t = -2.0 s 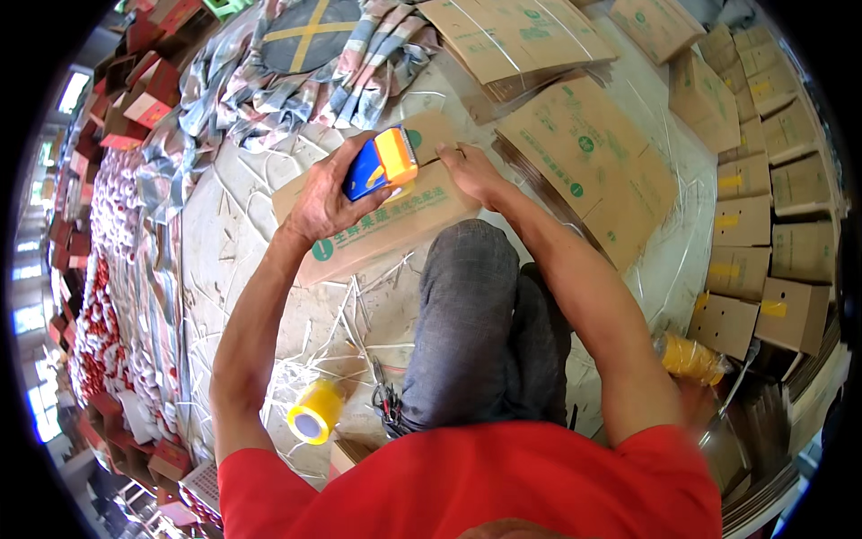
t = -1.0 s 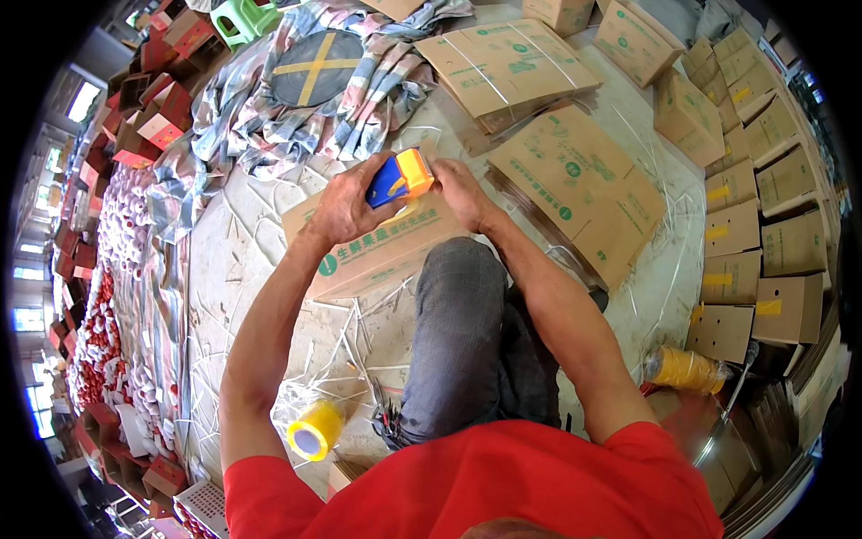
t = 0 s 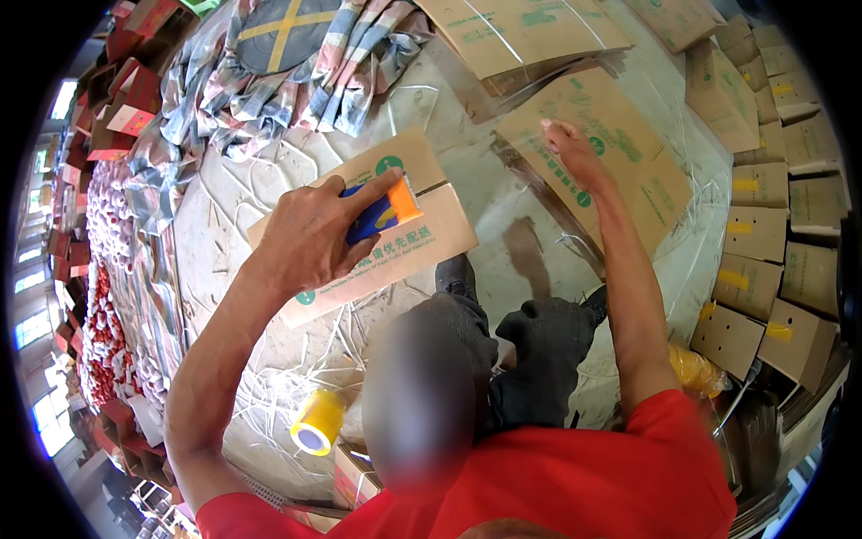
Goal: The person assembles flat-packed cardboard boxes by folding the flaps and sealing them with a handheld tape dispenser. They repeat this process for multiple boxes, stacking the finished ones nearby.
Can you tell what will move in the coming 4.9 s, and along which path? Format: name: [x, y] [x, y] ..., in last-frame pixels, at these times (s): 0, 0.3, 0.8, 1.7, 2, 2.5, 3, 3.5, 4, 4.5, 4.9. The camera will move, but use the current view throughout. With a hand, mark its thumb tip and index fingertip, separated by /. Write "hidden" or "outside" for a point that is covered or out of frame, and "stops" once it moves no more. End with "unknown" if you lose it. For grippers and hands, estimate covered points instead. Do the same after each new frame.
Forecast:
blue and orange tape dispenser: [382, 209] [395, 198] [409, 189] [415, 180] [420, 178] [399, 204] [351, 238] [243, 302] [281, 294] [318, 277] [299, 267]
green-printed cardboard box: [366, 232] [366, 232] [366, 232] [397, 211] [375, 227] [363, 237] [356, 243] [359, 219] [424, 176] [440, 186] [447, 178]
left hand: [370, 236]/[394, 171] [381, 232]/[400, 173] [386, 226]/[404, 178] [385, 222]/[412, 171] [393, 220]/[413, 170] [403, 196]/[408, 181] [359, 219]/[367, 208] [252, 306]/[259, 263] [320, 287]/[301, 246] [351, 278]/[338, 248] [350, 255]/[354, 249]
right hand: [544, 123]/[560, 145] [543, 134]/[554, 157] [494, 174]/[497, 189] [435, 134]/[413, 126] [440, 165]/[438, 157] [437, 165]/[441, 177] [438, 165]/[448, 178] [443, 152]/[451, 161] [506, 110]/[522, 117] [508, 106]/[516, 119] [508, 103]/[514, 113]

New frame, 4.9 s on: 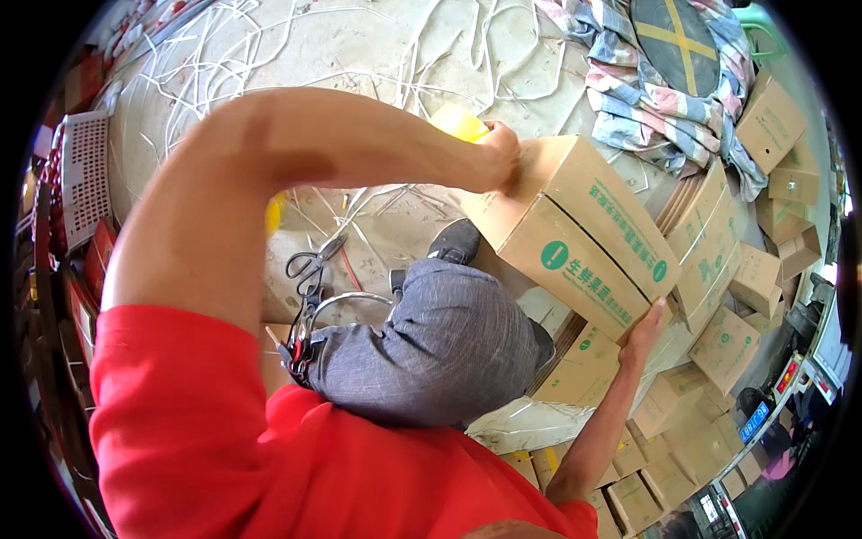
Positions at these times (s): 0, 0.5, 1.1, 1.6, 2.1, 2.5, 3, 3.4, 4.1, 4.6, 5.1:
blue and orange tape dispenser: [465, 129] [384, 142] [350, 147] stops
green-printed cardboard box: [571, 236] [563, 235] [566, 253] [550, 285] [649, 211] hidden [808, 352] stops
green-printed cardboard box: [585, 367] [585, 367] [585, 367] [585, 367] [585, 367] [585, 367] [585, 367] [585, 367] [617, 356] [640, 413] [603, 433]
left hand: [485, 177]/[489, 175] [383, 161]/[388, 123] [522, 153]/[521, 125] [481, 177]/[480, 181] [653, 341]/[668, 290] unknown
right hand: [661, 301]/[646, 293] [658, 302]/[639, 294] [658, 310]/[643, 301] [653, 328]/[651, 323] [532, 368]/[531, 364] [505, 389]/[508, 384] [490, 386]/[489, 379] [535, 376]/[538, 378] [536, 378]/[533, 376] [591, 437]/[588, 435] [605, 461]/[597, 455]

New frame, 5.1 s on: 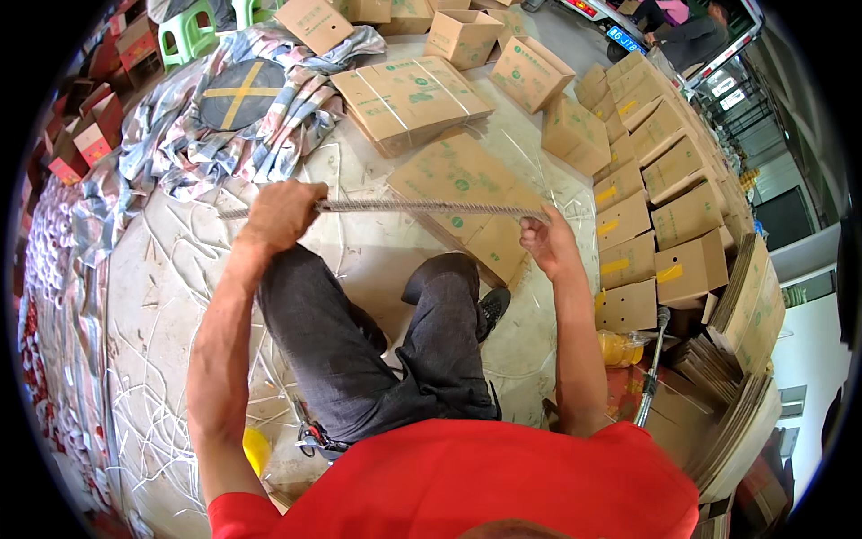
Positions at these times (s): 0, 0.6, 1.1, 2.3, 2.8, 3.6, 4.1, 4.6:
green-printed cardboard box: [397, 208] [335, 241] [322, 227] [292, 204] [294, 201] [299, 211] stops
left hand: [312, 208]/[312, 203] [269, 233]/[268, 198] [234, 200]/[189, 210] [258, 212]/[252, 204] [275, 217]/[269, 217] [270, 233]/[241, 206] [269, 235]/[231, 213] [266, 235]/[231, 209]
right hand: [540, 202]/[530, 211] [407, 233]/[410, 224] [407, 208]/[408, 210] [341, 199]/[357, 175] [348, 209]/[347, 195] [361, 168]/[366, 172] [359, 159]/[369, 164] [368, 205]/[368, 200]

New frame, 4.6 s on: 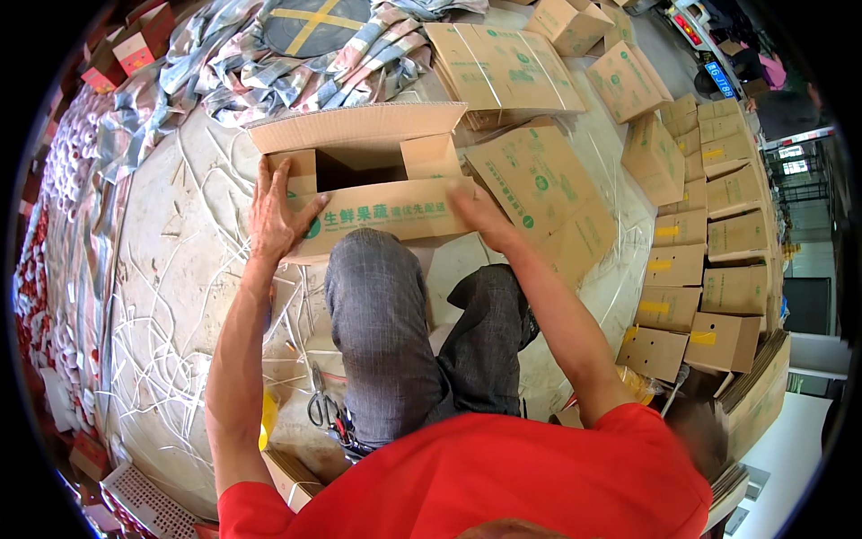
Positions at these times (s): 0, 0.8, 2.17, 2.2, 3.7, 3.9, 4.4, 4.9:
blue and orange tape dispenser: [268, 310] [268, 310] [268, 310] [268, 310] [211, 303] [287, 218] [378, 168] [404, 163]
green-printed cardboard box: [366, 182] [364, 179] [362, 192] [363, 192] [353, 195] [364, 189] [340, 214] [342, 216]
left hand: [323, 199]/[283, 159] [307, 182]/[263, 136] [391, 207]/[398, 156] [391, 208]/[398, 157] [232, 305]/[207, 304] [308, 243]/[271, 195] [381, 195]/[367, 147] [396, 188]/[388, 142]
right hand: [450, 190]/[447, 181] [437, 183]/[442, 174] [441, 180]/[438, 177] [442, 177]/[437, 177] [442, 161]/[437, 169] [432, 161]/[423, 169] [420, 166]/[413, 173] [438, 138]/[409, 164]

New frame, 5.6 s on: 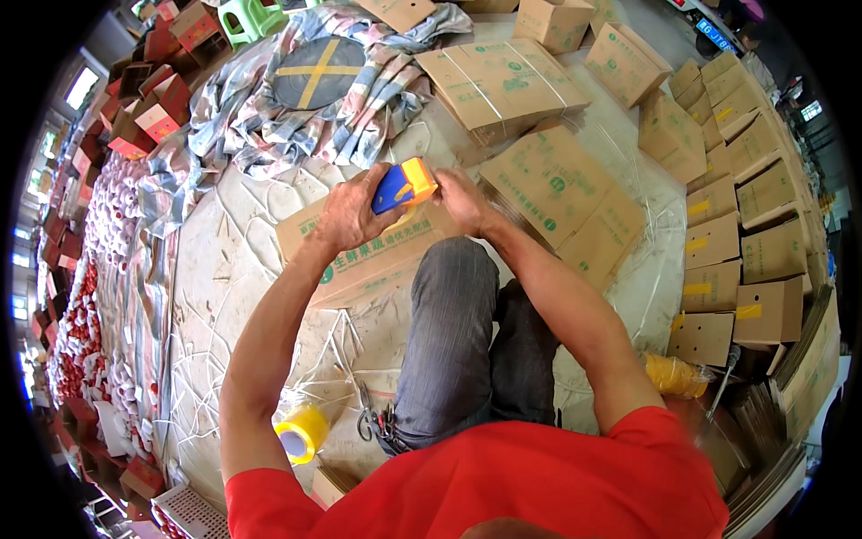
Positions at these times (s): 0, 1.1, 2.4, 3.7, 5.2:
blue and orange tape dispenser: [404, 186] [420, 192] [431, 180] [393, 212] [301, 269]
green-printed cardboard box: [373, 245] [373, 245] [386, 227] [362, 237] [397, 210]
left hand: [404, 207]/[388, 170] [406, 217]/[422, 177] [406, 216]/[429, 177] [374, 223]/[377, 216] [320, 282]/[315, 242]
right hand: [434, 171]/[429, 191] [500, 169]/[509, 186] [423, 173]/[404, 169] [433, 208]/[429, 212] [465, 158]/[486, 159]

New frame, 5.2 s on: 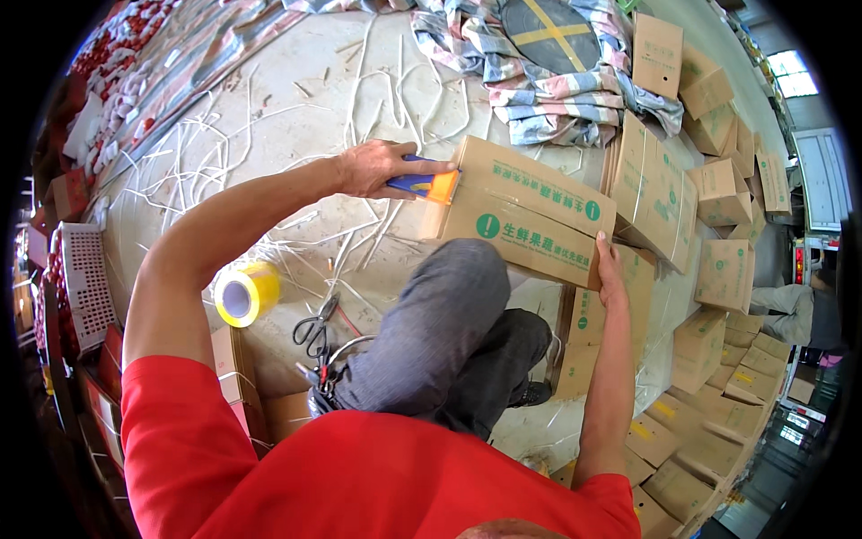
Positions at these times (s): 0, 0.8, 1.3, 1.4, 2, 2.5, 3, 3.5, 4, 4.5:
blue and orange tape dispenser: [426, 182] [425, 193] [359, 200] [340, 206] [327, 211] stops
green-printed cardboard box: [523, 212] [534, 245] [533, 233] [533, 233] [539, 242] [531, 255] [526, 250] [822, 234] [786, 244] [786, 244]
left hand: [413, 199]/[452, 168] [415, 202]/[436, 192] [355, 221]/[365, 187] [341, 229]/[344, 194] [495, 153]/[487, 125] [440, 189]/[431, 185] [468, 191]/[471, 180] unknown
right hand: [599, 233]/[601, 242] [608, 240]/[599, 247] [616, 245]/[603, 249] [615, 243]/[601, 247] [621, 250]/[608, 252] [620, 249]/[607, 255] [607, 300]/[608, 294] [546, 418]/[549, 413] [527, 402]/[527, 400] [549, 372]/[553, 373]

